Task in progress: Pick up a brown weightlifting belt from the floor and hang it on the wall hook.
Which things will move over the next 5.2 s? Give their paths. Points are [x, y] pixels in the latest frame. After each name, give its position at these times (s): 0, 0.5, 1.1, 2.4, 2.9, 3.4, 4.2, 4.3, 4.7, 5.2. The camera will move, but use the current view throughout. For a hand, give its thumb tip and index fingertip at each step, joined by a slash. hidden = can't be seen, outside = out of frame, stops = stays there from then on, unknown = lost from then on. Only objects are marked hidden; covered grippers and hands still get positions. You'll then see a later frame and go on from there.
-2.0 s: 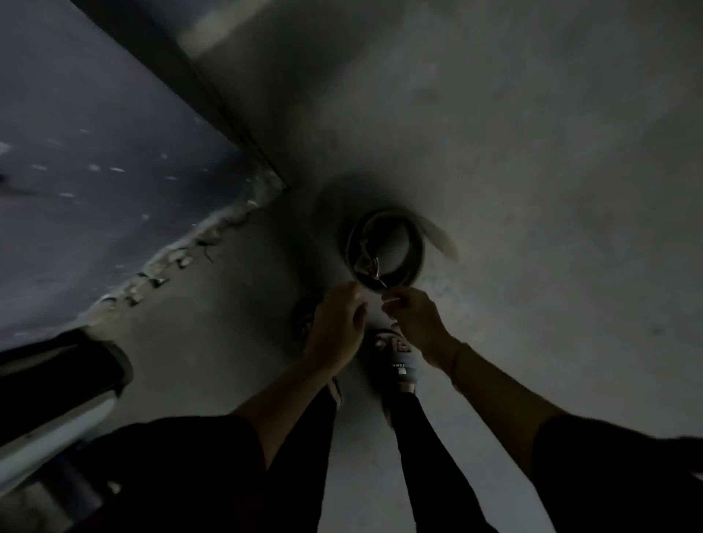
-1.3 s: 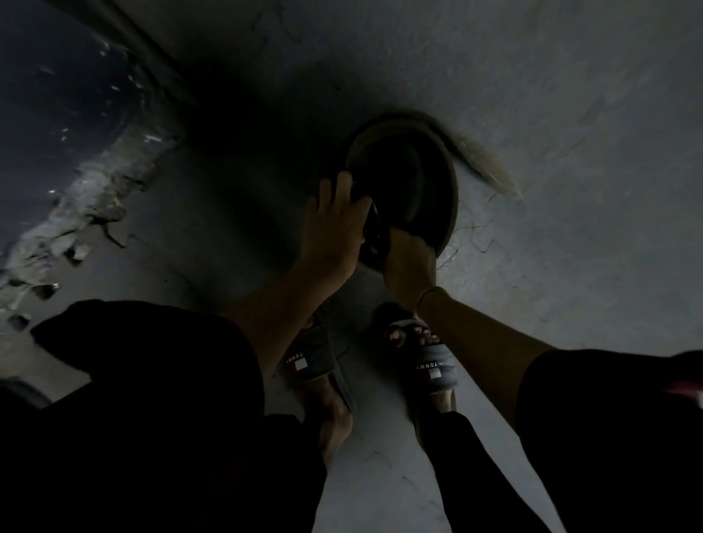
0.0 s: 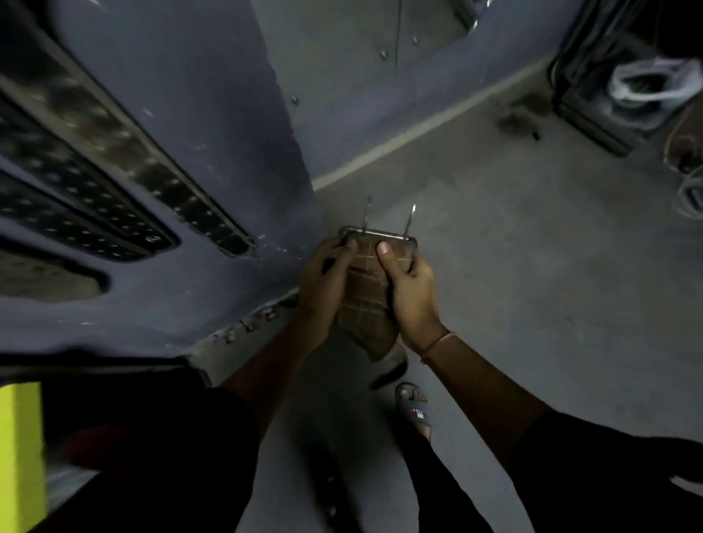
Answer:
brown leather weightlifting belt: [370, 302] [2, 455] hidden hidden hidden hidden hidden hidden hidden hidden
right hand: [383, 251]/[381, 249] outside unknown

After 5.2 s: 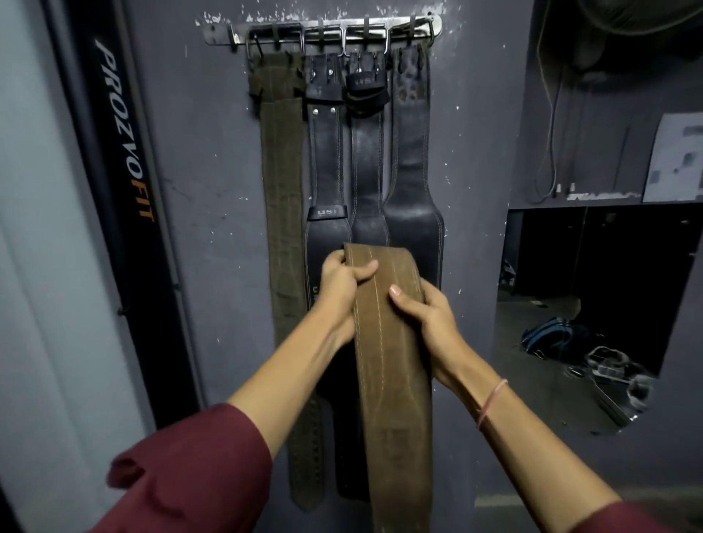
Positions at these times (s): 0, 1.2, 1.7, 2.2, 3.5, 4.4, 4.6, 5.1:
brown leather weightlifting belt: [392, 374] [374, 353] [379, 333] [372, 351] [267, 269] [250, 161] [250, 154] [255, 160]
left hand: [375, 270]/[369, 259] [356, 239]/[366, 237] [361, 314]/[369, 313] [312, 196]/[344, 215] [218, 154]/[242, 165] [185, 18]/[206, 38] [192, 15]/[210, 36] [196, 34]/[205, 68]
right hand: [389, 288]/[385, 283] [394, 227]/[374, 238] [387, 193]/[384, 193] [369, 260]/[377, 235] [283, 155]/[274, 174] [250, 32]/[249, 52] [255, 33]/[250, 40] [258, 37]/[256, 41]

